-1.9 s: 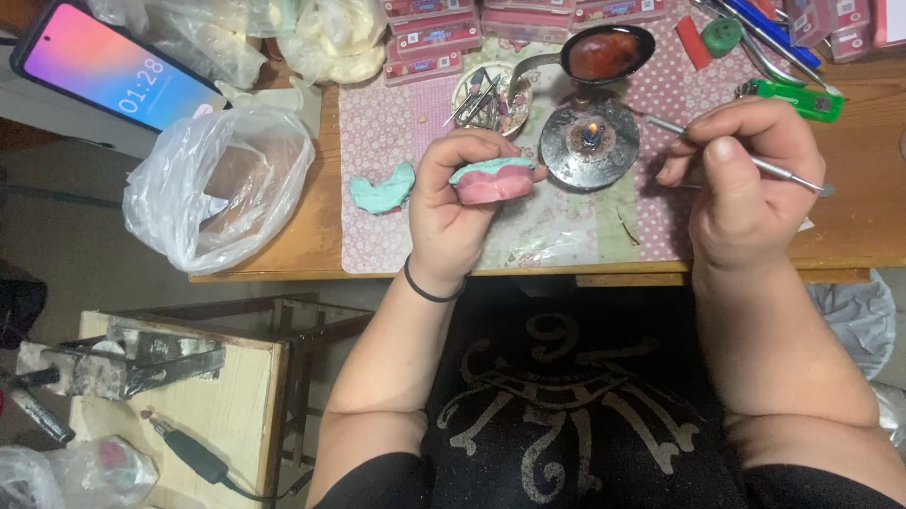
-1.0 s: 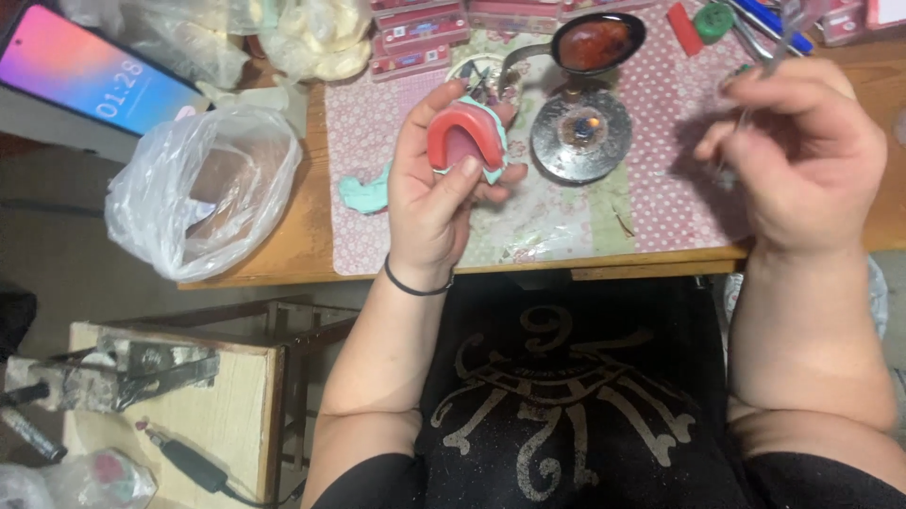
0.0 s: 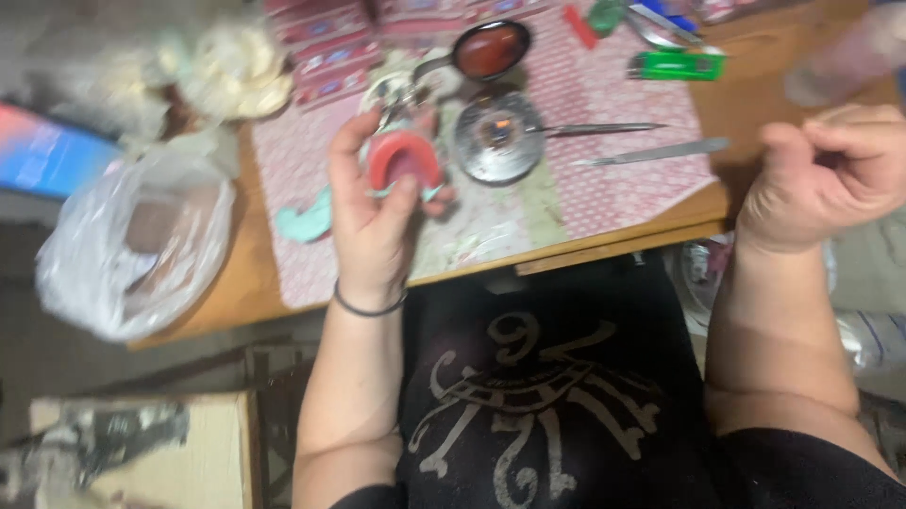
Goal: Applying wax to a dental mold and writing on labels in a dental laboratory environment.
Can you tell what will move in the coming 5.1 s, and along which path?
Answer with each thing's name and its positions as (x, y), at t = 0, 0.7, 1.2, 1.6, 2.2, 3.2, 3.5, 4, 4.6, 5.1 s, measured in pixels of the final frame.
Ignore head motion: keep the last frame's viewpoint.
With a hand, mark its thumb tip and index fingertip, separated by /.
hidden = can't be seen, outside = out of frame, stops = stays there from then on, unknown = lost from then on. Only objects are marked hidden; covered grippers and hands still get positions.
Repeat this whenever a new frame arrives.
teal dental cast with full pink wax rim: (402, 163) (432, 183) (432, 180) (425, 181) (391, 190) (384, 186) (392, 176) (397, 181) stops
plastic alcohol torch bottle: (842, 59) (651, 157) (516, 215) (496, 225) (477, 225) (457, 228) (470, 222) (465, 222) (465, 217) (461, 241)
left hand: (415, 180)/(375, 125) (424, 179)/(432, 161) (419, 185)/(427, 157) (416, 183)/(411, 158) (396, 196)/(364, 170) (391, 202)/(354, 146) (412, 223)/(348, 142) (419, 227)/(353, 150) (435, 233)/(365, 162) (431, 228)/(359, 160)
right hand: (773, 125)/(815, 137) (626, 195)/(694, 127) (514, 240)/(544, 169) (499, 245)/(525, 183) (483, 245)/(514, 183) (465, 243)/(501, 185) (477, 239)/(520, 177) (473, 243)/(518, 179) (471, 237)/(514, 175) (473, 263)/(498, 200)

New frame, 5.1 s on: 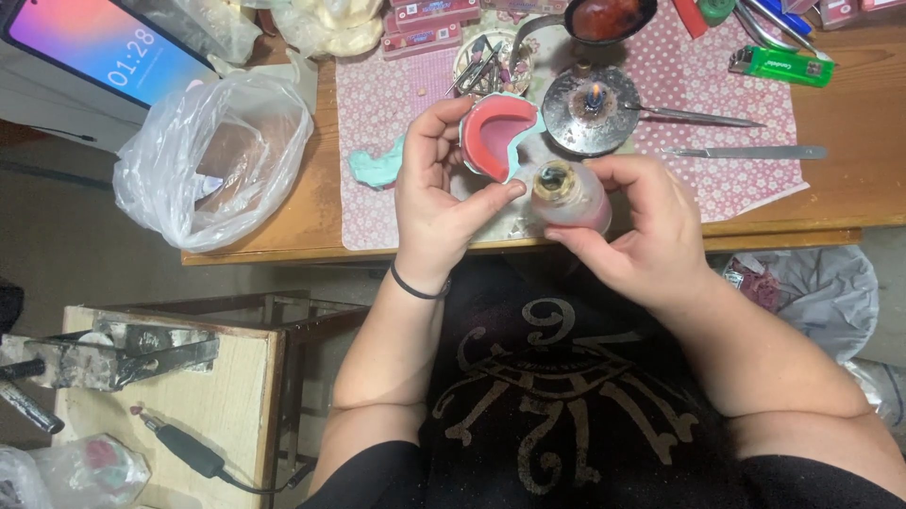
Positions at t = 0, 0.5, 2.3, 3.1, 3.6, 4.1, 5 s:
teal dental cast with full pink wax rim: (501, 137) (496, 138) (353, 141) (222, 219) (258, 215) (315, 196) (294, 211)
plastic alcohol torch bottle: (568, 197) (564, 183) (837, 106) hidden hidden hidden hidden
teal horseshoe-shaped lower dental cast: (375, 165) (375, 165) (375, 165) (315, 198) (341, 160) (370, 149) (384, 164)
lower baseplate with red wax blocks: hidden hidden hidden hidden (384, 160) (389, 184) (443, 128)
left hand: (521, 187)/(462, 106) (520, 192)/(461, 112) (315, 162)/(310, 120) (190, 242)/(183, 204) (226, 233)/(224, 194) (292, 213)/(286, 180) (267, 228)/(265, 195)

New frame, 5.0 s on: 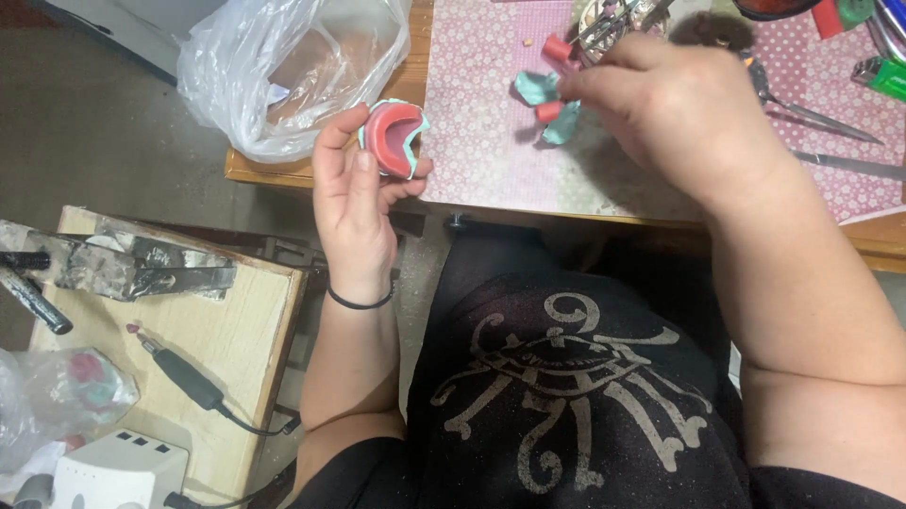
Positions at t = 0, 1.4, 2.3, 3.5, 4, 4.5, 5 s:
teal dental cast with full pink wax rim: (394, 139) (456, 98) (469, 113) (522, 158) (520, 152) (582, 161) (596, 164)
flat steel scalpel: (852, 165) (852, 165) (852, 165) (852, 165) (852, 165) (819, 179) (812, 191)
left hand: (366, 150)/(363, 114) (456, 127)/(472, 107) (446, 138)/(463, 131) (477, 129)/(537, 123) (479, 131)/(531, 114) (558, 140)/(599, 119) (578, 156)/(612, 120)
right hand: (583, 98)/(568, 80) (556, 125)/(538, 118) (505, 132)/(485, 114) (557, 155)/(573, 109) (702, 142)/(704, 127) (842, 208)/(836, 170) (835, 206)/(847, 195)

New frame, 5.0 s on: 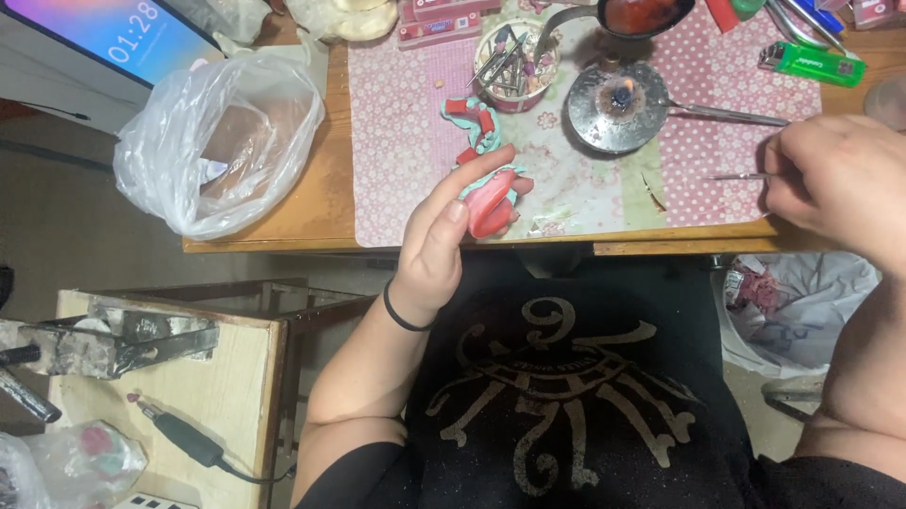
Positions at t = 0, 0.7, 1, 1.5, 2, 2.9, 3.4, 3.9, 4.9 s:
teal dental cast with full pink wax rim: (490, 202) (494, 208) (499, 207) (501, 210) (508, 214) (462, 206) (413, 200) (370, 171) (358, 171)
flat steel scalpel: (750, 175) (549, 191) (548, 187) (543, 184) (562, 184) (646, 165) (679, 158) (691, 151) (641, 185)
translucent white plastic bag: (219, 144) (219, 144) (219, 144) (219, 144) (219, 144) (219, 144) (219, 144) (219, 144) (246, 197)
left hand: (462, 202)/(504, 156) (466, 207)/(512, 158) (470, 210)/(514, 160) (476, 221)/(511, 166) (479, 216)/(524, 169) (427, 202)/(470, 161) (359, 202)/(412, 165) (398, 191)/(354, 148) (186, 285)/(163, 256)
right hand: (775, 187)/(784, 175) (594, 204)/(572, 189) (601, 201)/(570, 188) (595, 196)/(568, 184) (605, 192)/(593, 182) (759, 26)/outside (716, 150)/(693, 140) (734, 151)/(722, 132) (236, 241)/(243, 236)

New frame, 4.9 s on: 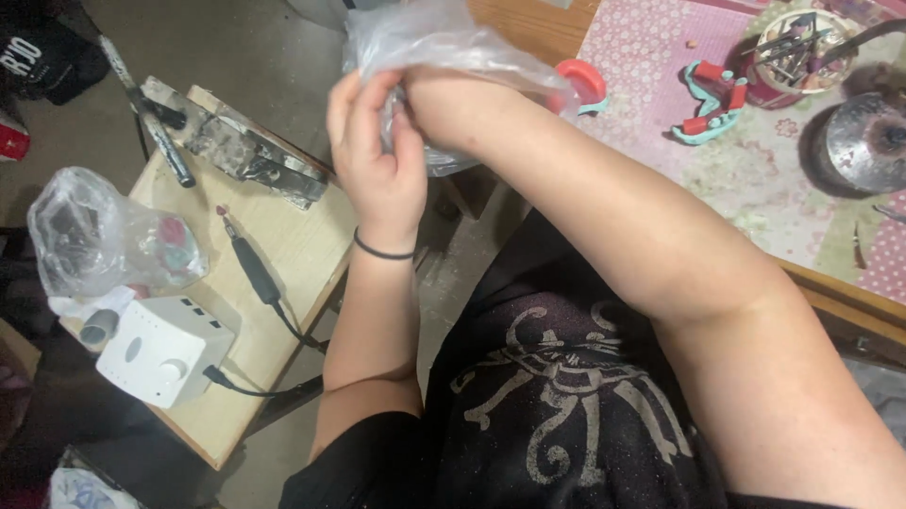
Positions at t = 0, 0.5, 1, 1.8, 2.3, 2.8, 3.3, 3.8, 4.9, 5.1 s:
teal dental cast with full pink wax rim: (578, 86) (578, 86) (578, 86) (578, 86) (578, 86) (578, 86) (578, 86) hidden hidden (489, 23)
translucent white plastic bag: (450, 71) (392, 134) (381, 211) (342, 260) (411, 271) (423, 226) (439, 241) (416, 79) (489, 51) (484, 54)
left hand: (393, 118)/(396, 78) (340, 167)/(337, 111) (305, 236)/(307, 195) (345, 252)/(342, 249) (402, 304)/(396, 305) (389, 285)/(386, 287) (389, 278)/(400, 254) (320, 118)/(333, 85) (396, 120)/(438, 24) (415, 110)/(426, 45)
right hand: (417, 108)/(419, 108) (369, 154)/(369, 156) unknown

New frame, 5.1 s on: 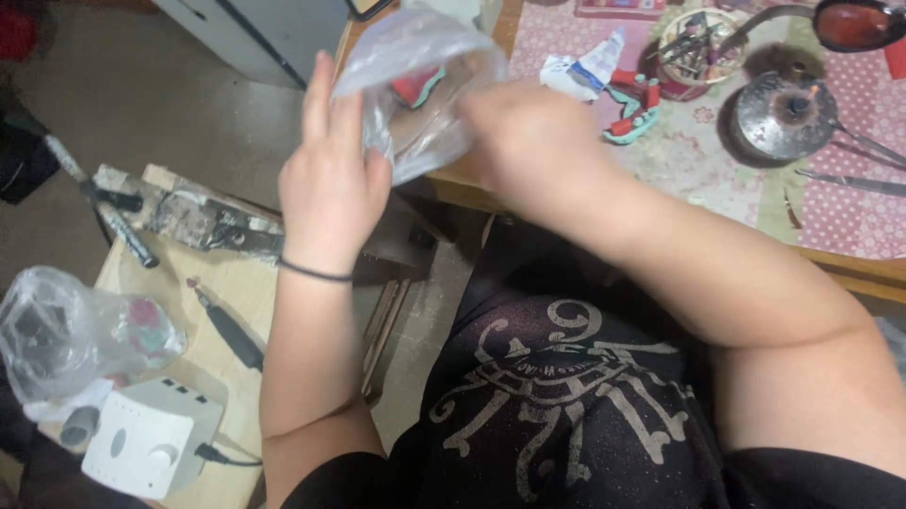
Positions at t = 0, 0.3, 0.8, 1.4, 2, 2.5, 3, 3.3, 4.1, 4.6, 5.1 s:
translucent white plastic bag: (418, 92) (451, 95) stops
crumpled handwritten paper slip: (580, 69) (554, 80) (570, 91) (594, 149) (580, 148) (576, 156) (567, 161) (565, 164) (565, 163) (567, 163) (569, 186)
left hand: (362, 154)/(360, 93) (442, 150)/(432, 118) (564, 138)/(525, 130) (566, 154)/(543, 140) (528, 126)/(519, 129) (549, 144)/(534, 96) (556, 137)/(555, 116) (541, 140)/(525, 119) (514, 155)/(500, 129) (522, 148)/(504, 125) (557, 160)/(531, 154)
right hand: (478, 126)/(473, 113) (592, 66)/(595, 64) (628, 67)/(631, 90) (606, 163)/(666, 103) (627, 131)/(677, 123) (622, 138)/(611, 120) (613, 147)/(607, 118) (614, 148)/(611, 117) (618, 142)/(616, 114) (622, 139)/(616, 112) (563, 176)/(584, 94)

